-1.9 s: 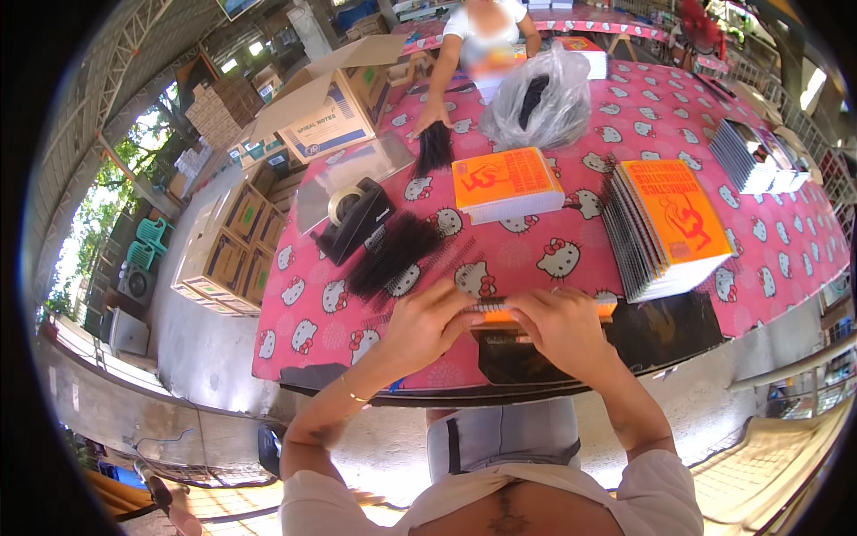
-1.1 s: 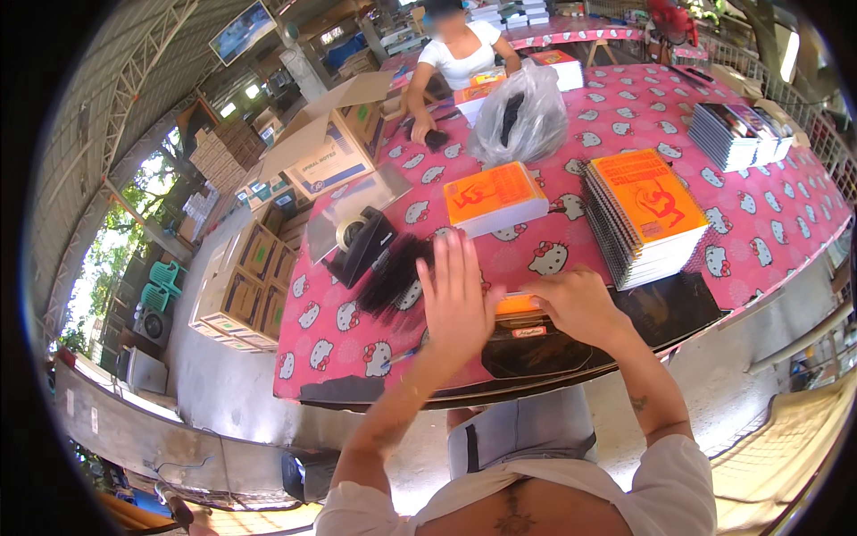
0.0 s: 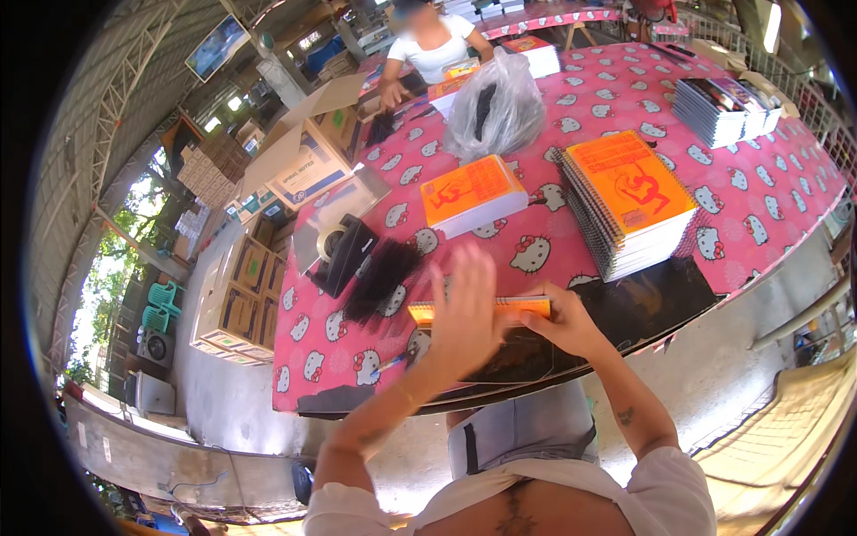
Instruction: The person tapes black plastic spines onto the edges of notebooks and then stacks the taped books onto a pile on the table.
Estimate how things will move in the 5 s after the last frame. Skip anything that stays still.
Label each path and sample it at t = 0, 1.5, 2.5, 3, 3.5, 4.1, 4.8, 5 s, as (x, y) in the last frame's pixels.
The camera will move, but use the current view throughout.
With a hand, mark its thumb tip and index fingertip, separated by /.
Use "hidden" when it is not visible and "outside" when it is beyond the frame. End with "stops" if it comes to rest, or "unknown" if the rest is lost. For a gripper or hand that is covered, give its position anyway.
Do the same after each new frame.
orange notebook: (482, 311) (474, 315) (630, 178) stops
orange notebook: (469, 188) (469, 188) (469, 188) (478, 197) (506, 293) (528, 317) (489, 309) (509, 304)
black plastic spiral spine: (479, 300) (474, 306) (593, 189) stops
black plastic spiral spine: hidden hidden hidden hidden hidden hidden (402, 296) (403, 333)
left hand: (513, 320)/(483, 262) (520, 318)/(518, 306) (577, 205)/(590, 187) (448, 189)/(446, 180) (477, 288)/(485, 263) (450, 294)/(436, 264) (408, 303)/(401, 286) (428, 321)/(423, 303)
right hand: (518, 315)/(520, 306) (527, 304)/(539, 296) (705, 222)/(713, 197) (584, 261)/(598, 222) (540, 316)/(542, 291) (557, 330)/(568, 294) (472, 330)/(461, 303) (458, 311)/(457, 302)

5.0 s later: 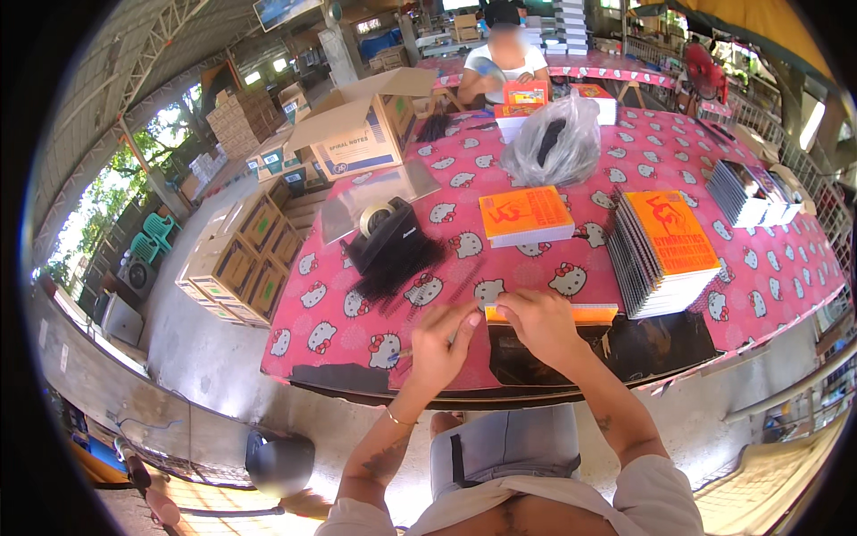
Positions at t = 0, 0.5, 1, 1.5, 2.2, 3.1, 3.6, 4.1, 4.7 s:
orange notebook: (552, 315) (549, 312) (549, 315) (548, 311) (554, 314) (550, 319) (534, 322) (528, 324) (523, 319)
black plastic spiral spine: (445, 322) (452, 318) (453, 312) (456, 308) (483, 312) (520, 309) stops
left hand: (472, 315)/(472, 297) (477, 318)/(475, 313) (473, 304)/(471, 298) (479, 304)/(473, 300) (514, 337)/(483, 295) (543, 369)/(544, 323) (543, 390)/(548, 344) (550, 376)/(553, 320) (574, 342)/(558, 282)
right hand: (503, 312)/(503, 304) (497, 308)/(497, 302) (491, 313)/(496, 307) (515, 313)/(509, 299) (536, 323)/(530, 307) (554, 325)/(551, 295) (565, 328)/(565, 318) (565, 330)/(560, 318) (557, 334)/(556, 323)

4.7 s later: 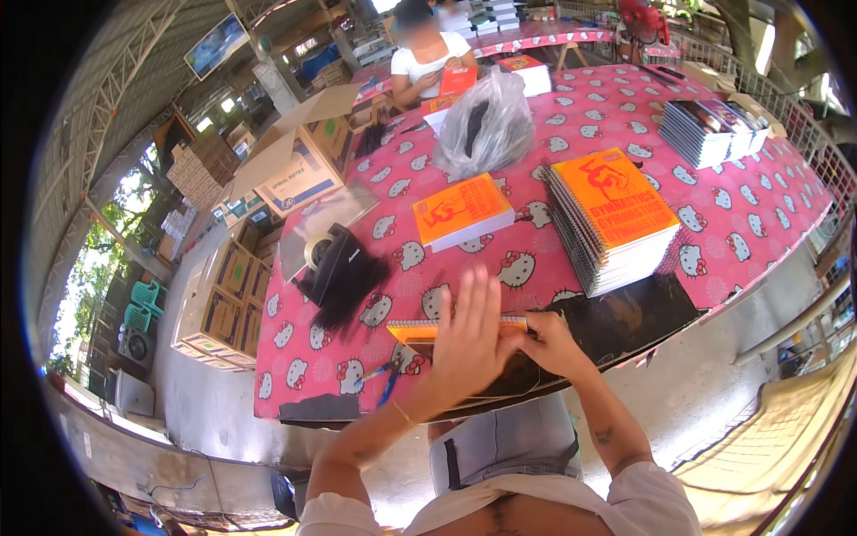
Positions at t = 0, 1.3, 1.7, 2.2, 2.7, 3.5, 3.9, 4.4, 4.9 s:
orange notebook: (458, 330) (686, 154) (623, 201) (609, 193) stops
orange notebook: (461, 208) (461, 208) (461, 208) (464, 203) (499, 273) (481, 329) (480, 325) (493, 322) (495, 324)
black plastic spiral spine: (458, 323) (696, 120) (581, 220) (573, 203) stops
black plastic spiral spine: hidden hidden hidden hidden hidden hidden (410, 273) (405, 335) (407, 326)
left hand: (523, 341)/(490, 283) (639, 102)/(624, 73) (609, 178)/(613, 157) (466, 227)/(467, 216) (481, 249)/(490, 226) (418, 331)/(408, 309) (422, 270)/(416, 253) (425, 333)/(418, 324) (430, 332)/(424, 318)
right hand: (505, 335)/(502, 323) (621, 237)/(658, 170) (746, 214)/(761, 199) (586, 246)/(599, 216) (539, 298)/(545, 265) (523, 339)/(539, 308) (519, 338)/(543, 290) (448, 327)/(448, 320) (446, 332)/(440, 318)

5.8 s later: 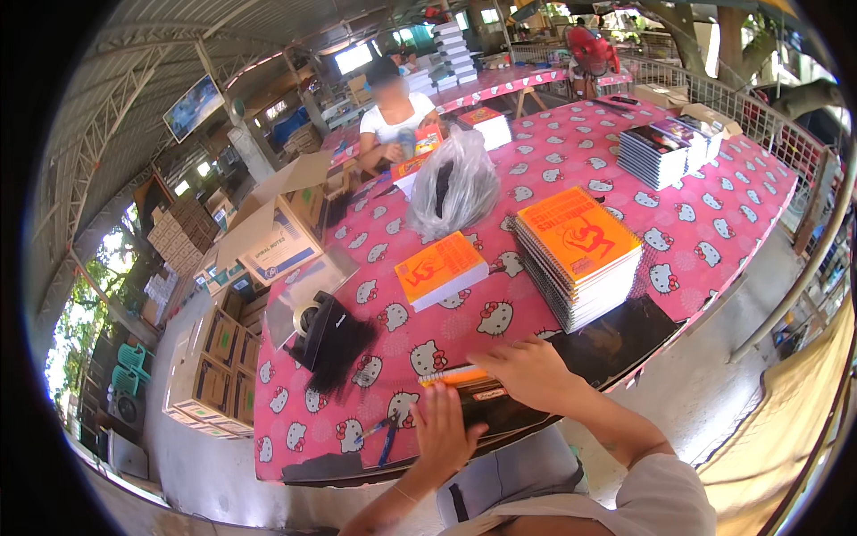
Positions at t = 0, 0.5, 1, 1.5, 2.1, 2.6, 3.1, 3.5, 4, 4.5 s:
orange notebook: (482, 371) (486, 370) (484, 365) (474, 370) (455, 374) (454, 374) (454, 372) (578, 215) (583, 232) (583, 232)
orange notebook: (439, 265) (439, 265) (439, 265) (439, 265) (439, 265) (439, 265) (439, 265) (439, 265) (443, 263) (484, 301)
black plastic spiral spine: (435, 377) (457, 366) (463, 358) (460, 363) (453, 365) (453, 366) (454, 365) (544, 230) (548, 246) (548, 246)
left hand: (468, 405)/(433, 369) (487, 402)/(461, 359) (507, 398)/(483, 354) (502, 370)/(475, 322) (519, 404)/(499, 354) (498, 366)/(494, 353) (476, 374)/(474, 363) (547, 248)/(560, 235) (451, 276)/(451, 261) (450, 280)/(447, 267)
right hand: (490, 366)/(472, 348) (495, 368)/(480, 355) (514, 362)/(498, 325) (509, 366)/(507, 347) (507, 370)/(503, 363) (516, 361)/(511, 354) (509, 356)/(514, 346) (634, 249)/(632, 228) (703, 273)/(709, 250) (529, 340)/(540, 301)

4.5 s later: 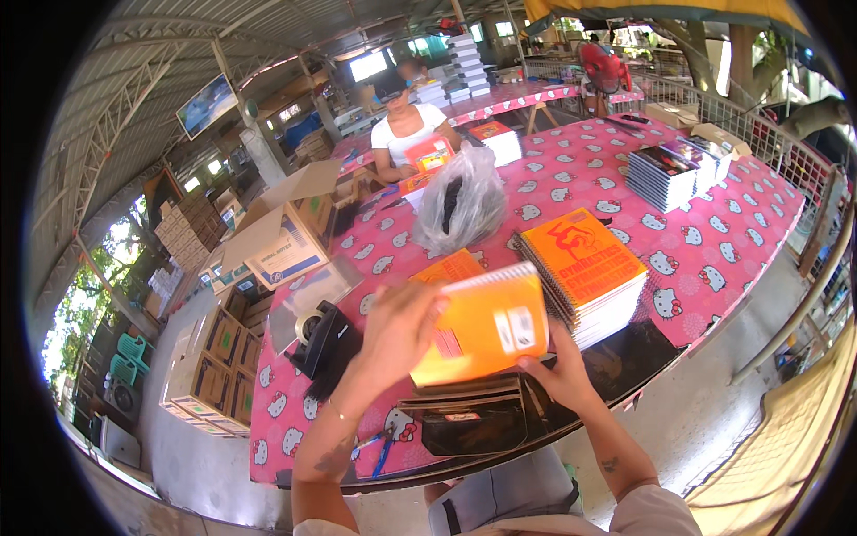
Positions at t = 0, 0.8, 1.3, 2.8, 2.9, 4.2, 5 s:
orange notebook: (475, 326) (458, 394) (475, 389) (470, 387) (469, 388) (460, 396) (458, 396)
black plastic spiral spine: hidden hidden (349, 357) (382, 383) (386, 384) (407, 392) (431, 389)
left hand: (441, 305)/(438, 291) (396, 401)/(389, 386) (363, 361)/(353, 354) (387, 365)/(401, 377) (388, 366)/(402, 376) (425, 395)/(417, 381) (469, 409)/(436, 370)
right hand: (520, 364)/(532, 325) (491, 402)/(502, 366) (511, 390)/(525, 350) (431, 389)/(431, 381) (431, 390)/(431, 381) (462, 388)/(458, 381) (474, 386)/(467, 378)

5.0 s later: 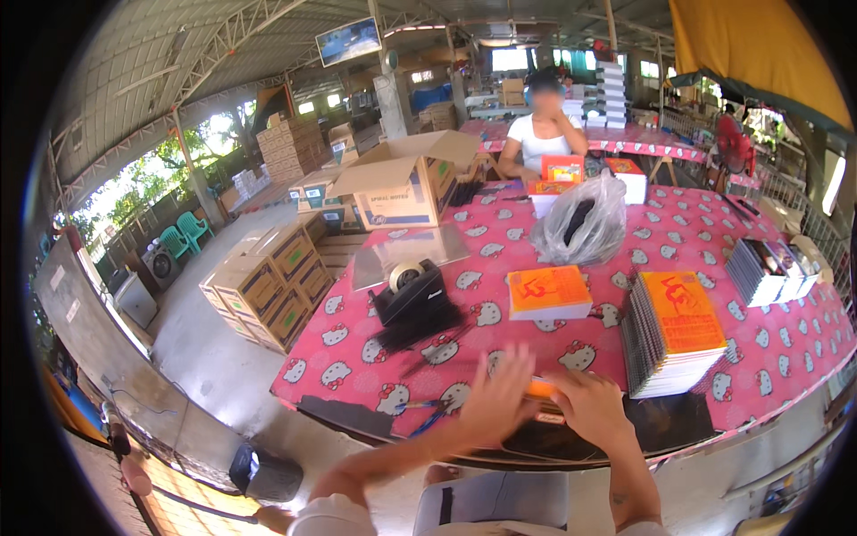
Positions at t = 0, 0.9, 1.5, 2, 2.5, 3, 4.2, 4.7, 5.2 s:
orange notebook: (556, 391) (557, 397) (542, 390) (525, 388) (526, 389) (520, 386) (689, 309) stops
orange notebook: (549, 288) (549, 288) (549, 288) (549, 288) (549, 288) (549, 288) (554, 287) (559, 295) (562, 381)
black plastic spiral spine: (512, 378) (538, 383) (537, 381) (526, 380) (528, 381) (522, 380) (655, 311) stops
left hand: (535, 410)/(527, 362) (557, 430)/(560, 380) (556, 422)/(564, 370) (556, 415)/(563, 360) (568, 404)/(570, 373) (559, 401)/(559, 391) (555, 294)/(555, 282) (538, 280)/(546, 273) (540, 367)/(545, 358)
right hand: (558, 390)/(556, 380) (570, 400)/(574, 372) (576, 405)/(575, 393) (566, 405)/(567, 399) (578, 403)/(578, 387) (571, 394)/(579, 389) (651, 359)/(673, 328) (593, 390)/(626, 349) (575, 409)/(586, 389)

